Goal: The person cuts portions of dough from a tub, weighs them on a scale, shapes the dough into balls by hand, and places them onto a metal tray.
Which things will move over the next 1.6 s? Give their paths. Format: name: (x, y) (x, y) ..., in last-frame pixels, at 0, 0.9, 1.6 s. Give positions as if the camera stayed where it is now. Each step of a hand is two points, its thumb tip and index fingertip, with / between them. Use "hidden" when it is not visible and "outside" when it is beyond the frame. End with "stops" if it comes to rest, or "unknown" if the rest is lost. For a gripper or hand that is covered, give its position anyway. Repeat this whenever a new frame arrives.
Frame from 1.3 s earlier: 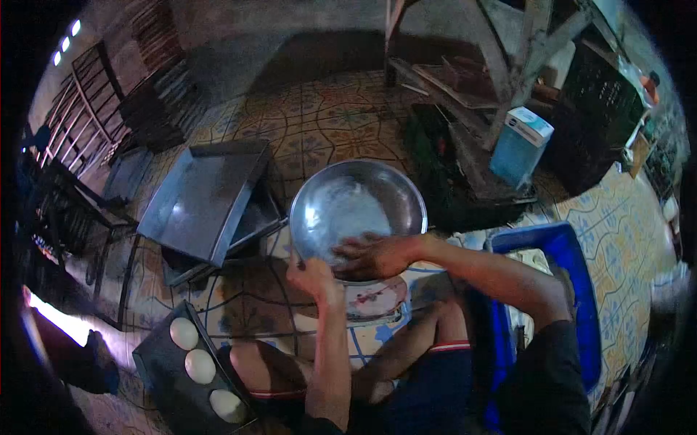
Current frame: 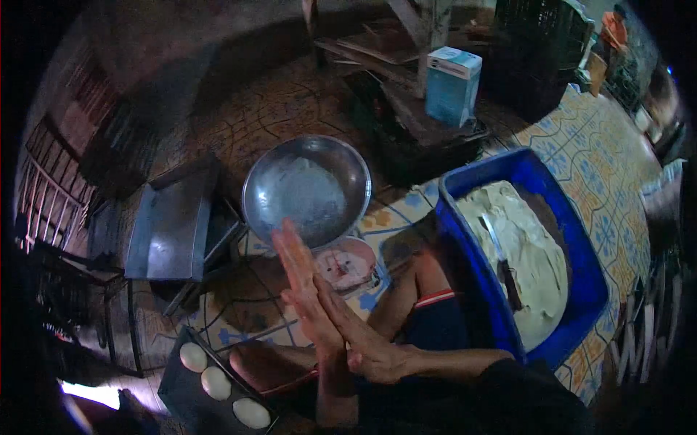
long knife with dark handle: (500, 258) (506, 249) (550, 252)
left hand: (271, 306)/(295, 263) (510, 228)/(502, 243) (496, 207)/(501, 198)
right hand: (365, 335)/(332, 260) (507, 266)/(512, 261) (546, 266)/(551, 254)

